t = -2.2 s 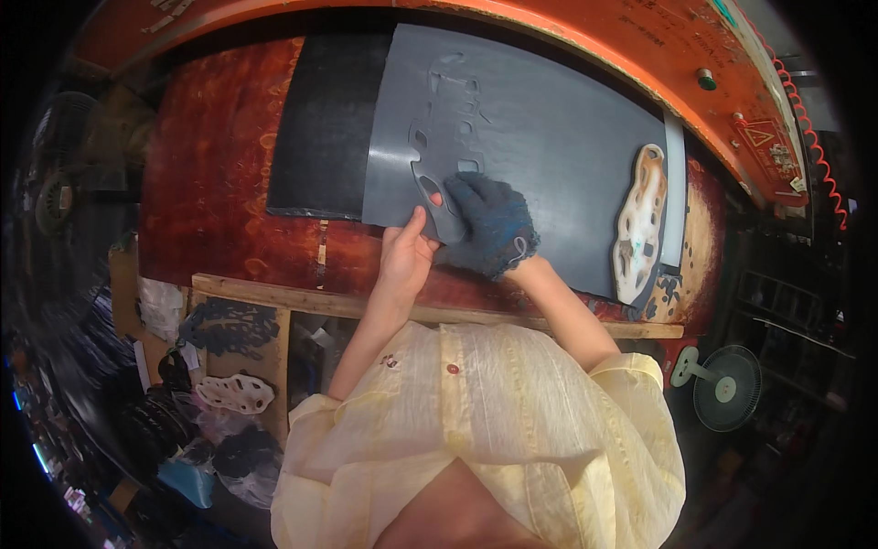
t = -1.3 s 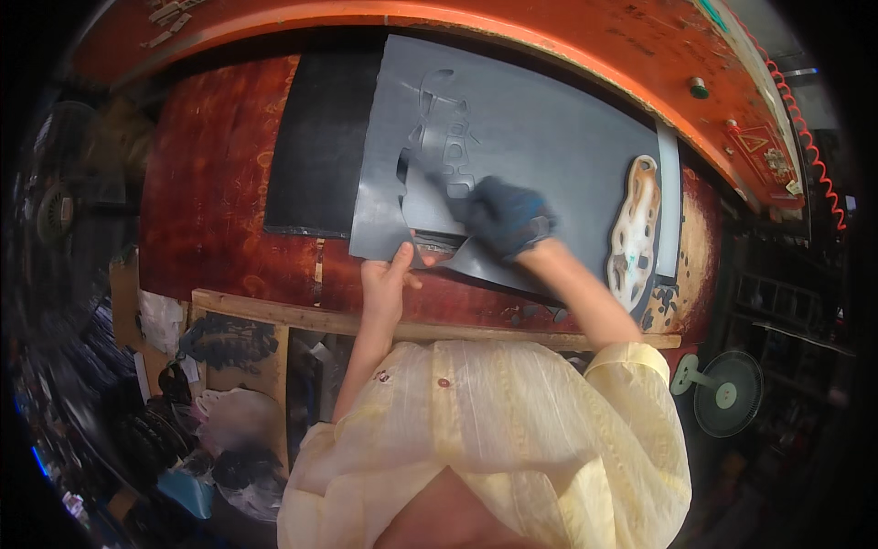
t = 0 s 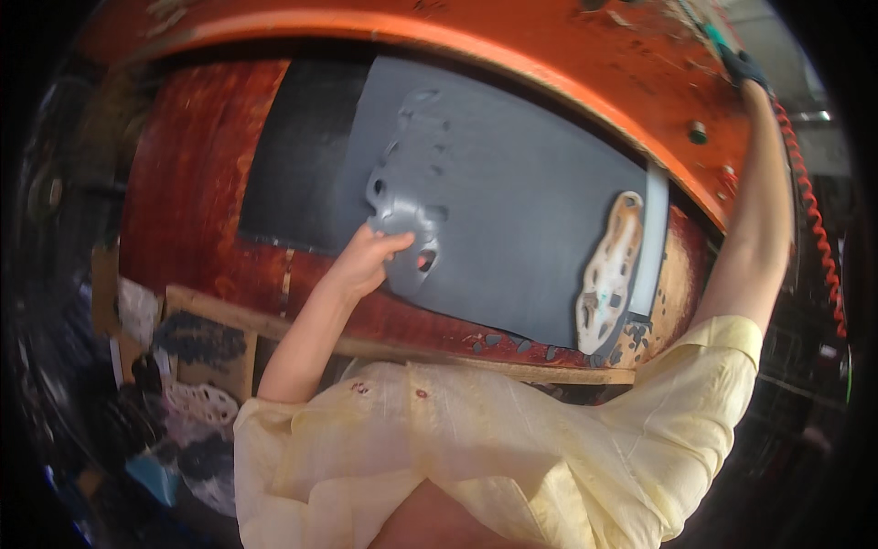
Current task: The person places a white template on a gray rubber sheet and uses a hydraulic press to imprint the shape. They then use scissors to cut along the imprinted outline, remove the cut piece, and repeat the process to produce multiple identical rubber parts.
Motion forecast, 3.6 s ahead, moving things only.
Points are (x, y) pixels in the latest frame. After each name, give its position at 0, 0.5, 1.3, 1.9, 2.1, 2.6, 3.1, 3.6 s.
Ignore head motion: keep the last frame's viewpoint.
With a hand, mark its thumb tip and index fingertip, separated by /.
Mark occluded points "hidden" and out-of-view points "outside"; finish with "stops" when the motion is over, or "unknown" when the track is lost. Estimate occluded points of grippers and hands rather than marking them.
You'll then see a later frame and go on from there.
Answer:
teal-handled scissors: (715, 38) (765, 130) (542, 231) (408, 323) (411, 311) (400, 301) (399, 301) (406, 300)
left hand: (413, 235)/(416, 221) (414, 225)/(422, 218) (413, 238)/(428, 224) (410, 238)/(427, 235) (411, 238)/(425, 234) (410, 243)/(420, 239) stops
right hand: (716, 41)/(734, 45) (778, 177)/(785, 170) (538, 252)/(567, 237) (417, 336)/(400, 318) (392, 315)/(386, 305) (369, 290)/(371, 287) (375, 292)/(372, 294) (393, 289)/(379, 299)

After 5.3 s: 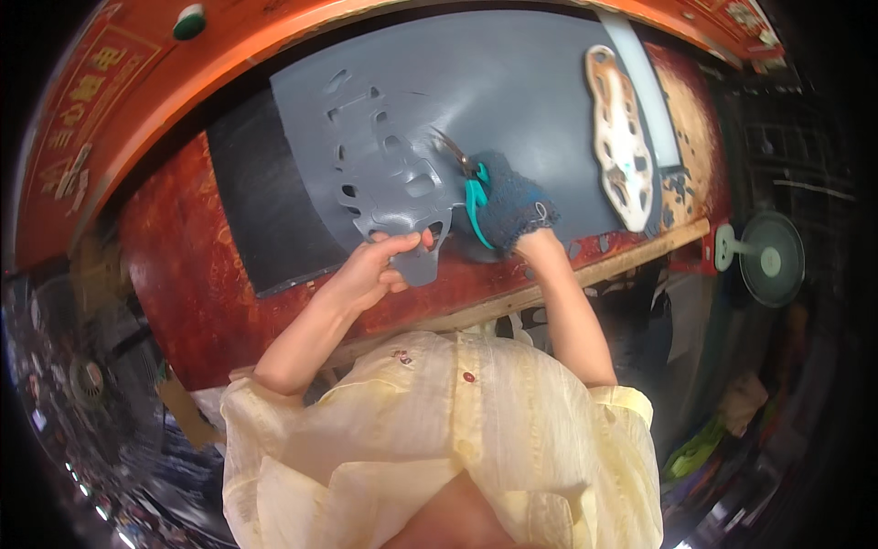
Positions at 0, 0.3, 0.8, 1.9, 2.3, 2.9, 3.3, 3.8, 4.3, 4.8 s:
teal-handled scissors: (472, 180) (519, 251) (513, 238) (522, 165) (449, 189) (451, 183) (470, 192) (522, 112) (533, 116) (533, 116)
gray rubber sheet: (460, 130) (460, 130) (460, 130) (460, 130) (460, 130) (460, 130) (460, 130) (460, 130) (460, 130) (442, 132)
gray perforated rubber cutout: (388, 167) (380, 174) (383, 175) (389, 179) (380, 176) (387, 172) (383, 178) (381, 181) (378, 165) (449, 133)
left hand: (407, 232)/(420, 243) (411, 230)/(420, 248) (419, 239)/(425, 248) (436, 253)/(435, 254) (427, 241)/(443, 239) (418, 254)/(415, 247) (406, 188)/(413, 175) (388, 177)/(400, 179) (386, 181)/(369, 166) (343, 159)/(320, 141)
right hand: (475, 192)/(482, 168) (517, 271)/(502, 250) (511, 249)/(503, 257) (525, 197)/(503, 175) (455, 193)/(459, 141) (446, 203)/(445, 162) (453, 198)/(455, 166) (526, 135)/(549, 95) (399, 110)/(391, 110) (440, 106)/(448, 108)

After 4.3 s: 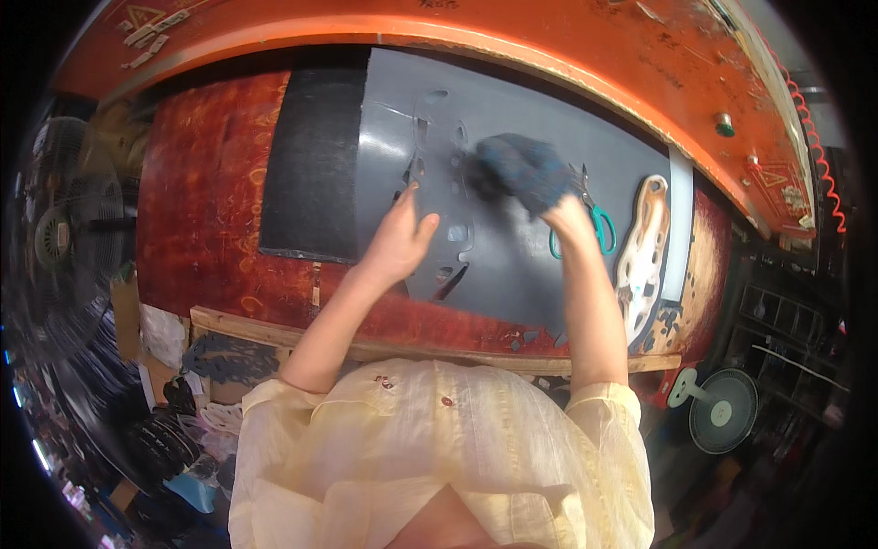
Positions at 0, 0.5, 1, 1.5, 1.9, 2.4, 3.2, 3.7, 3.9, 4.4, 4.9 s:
teal-handled scissors: (594, 217) (594, 217) (594, 217) (594, 217) (594, 217) (575, 199) (795, 89) (762, 75) stops
white perforated template die: (641, 258) (641, 258) (641, 258) (641, 258) (641, 258) (641, 258) (641, 258) (641, 258) (641, 258) (646, 257) (590, 244)
gray rubber sheet: (510, 213) (506, 192) (500, 199) (500, 199) (500, 199) (500, 199) (500, 199) (500, 199) (500, 199) (518, 211) (511, 207)
gray perforated rubber cutout: (439, 192) (516, 198) (420, 199) (431, 207) (429, 211) (423, 210) (432, 215) (427, 211) stops
left hand: (441, 210)/(430, 189) (410, 170)/(398, 142) (411, 113)/(429, 120) (401, 121)/(416, 127) (388, 131)/(403, 137) (397, 136)/(394, 122) (419, 217)/(414, 198) (412, 243)/(411, 227) (412, 244)/(409, 233) (508, 191)/(500, 151) (320, 204)/(306, 190)
right hand: (489, 157)/(478, 152) (523, 172)/(528, 177) (436, 181)/(432, 162) (446, 122)/(435, 107) (435, 125)/(426, 111) (564, 212)/(589, 191) (786, 96)/(791, 99) (758, 144)/(771, 135) (622, 249)/(662, 239) (616, 272)/(655, 243) (567, 262)/(591, 208)

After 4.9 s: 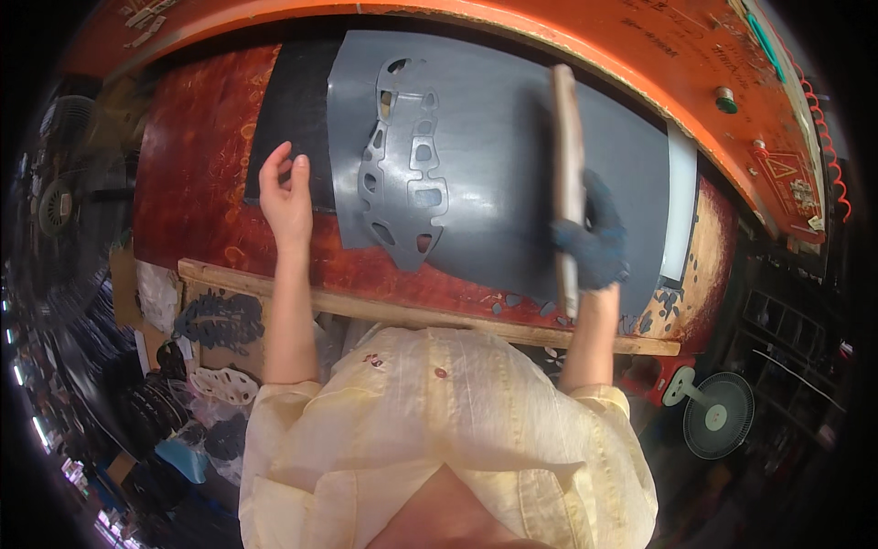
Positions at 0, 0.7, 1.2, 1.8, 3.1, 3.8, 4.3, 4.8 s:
white perforated template die: (567, 189) (483, 143) (617, 257) (601, 302) (485, 131) (505, 148) stops
gray rubber sheet: (497, 165) (494, 169) (509, 169) (509, 169) (509, 169) (509, 169) (509, 169) (523, 168)
gray perforated rubber cutout: (403, 165) (403, 165) (403, 165) (403, 165) (403, 165) (413, 163) (352, 95) (352, 95)
left hand: (302, 158)/(291, 146) (346, 152)/(350, 141) (312, 141)/(311, 124) (450, 310)/(461, 303) (344, 241)/(347, 228) (385, 171)/(391, 176) (345, 154)/(346, 147) (356, 189)/(357, 186)
right hand: (554, 224)/(582, 171) (450, 221)/(517, 158) (620, 280)/(641, 265) (562, 327)/(582, 322) (461, 179)/(504, 138) (468, 176)/(508, 143) (558, 186)/(579, 162) (657, 242)/(663, 248)

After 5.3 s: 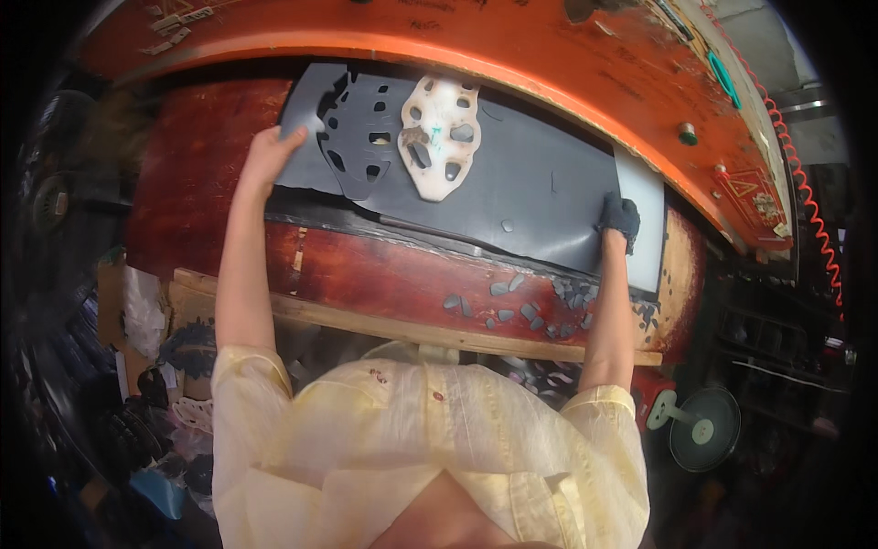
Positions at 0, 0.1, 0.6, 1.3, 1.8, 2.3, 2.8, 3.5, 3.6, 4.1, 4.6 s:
red wooden sliding press table: (405, 240) (405, 240) (405, 240) (405, 240) (405, 240) (405, 240) (388, 239) (385, 235) (382, 231) (436, 185) (444, 135)
left hand: (305, 131)/(309, 138) (305, 146)/(302, 152) (408, 169)/(410, 148) (440, 173)/(439, 159) (500, 253)/(503, 247) (379, 292)/(378, 286) (388, 283)/(385, 284) (387, 281)/(386, 281) (387, 276)/(384, 275) (407, 233)/(399, 210) (415, 271)/(413, 258)
right hand: (613, 195)/(618, 206) (610, 184)/(615, 198) (610, 188)/(617, 206) (605, 187)/(613, 202) (593, 194)/(612, 192) (507, 224)/(513, 213) (508, 226)/(514, 216) (489, 159)/(482, 158) (516, 173)/(504, 177) (601, 189)/(586, 197) (640, 171)/(638, 174)

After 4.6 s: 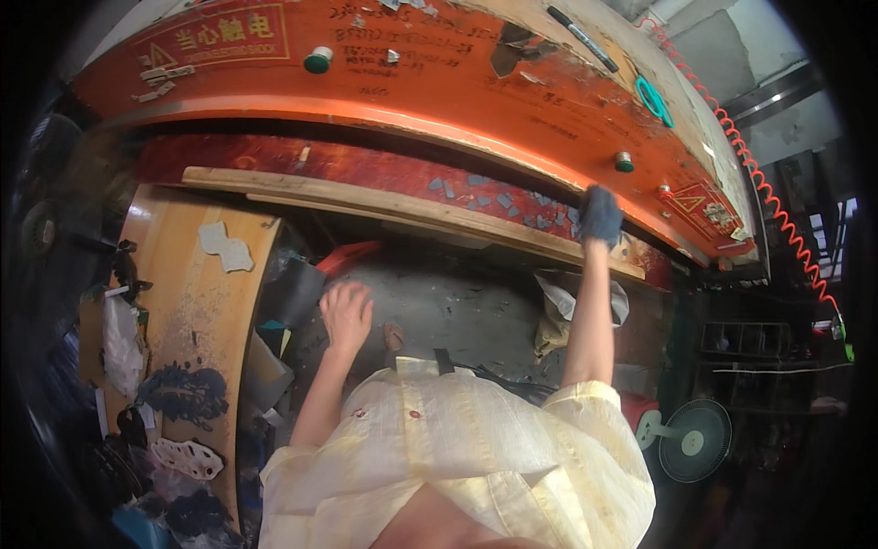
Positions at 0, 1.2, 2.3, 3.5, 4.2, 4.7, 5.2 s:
red wooden sliding press table: (391, 172) (402, 179) (351, 260) (341, 295) stops
left hand: (369, 305)/(366, 293) (372, 206)/(364, 189) (363, 326)/(358, 300) outside outside (327, 398)/(314, 401) (357, 378)/(358, 368)
right hand: (583, 195)/(582, 197) (492, 241)/(498, 233) (478, 269)/(482, 264) (457, 276)/(461, 269) (456, 273)/(458, 266) (453, 273)/(456, 267) (444, 239)/(459, 224)

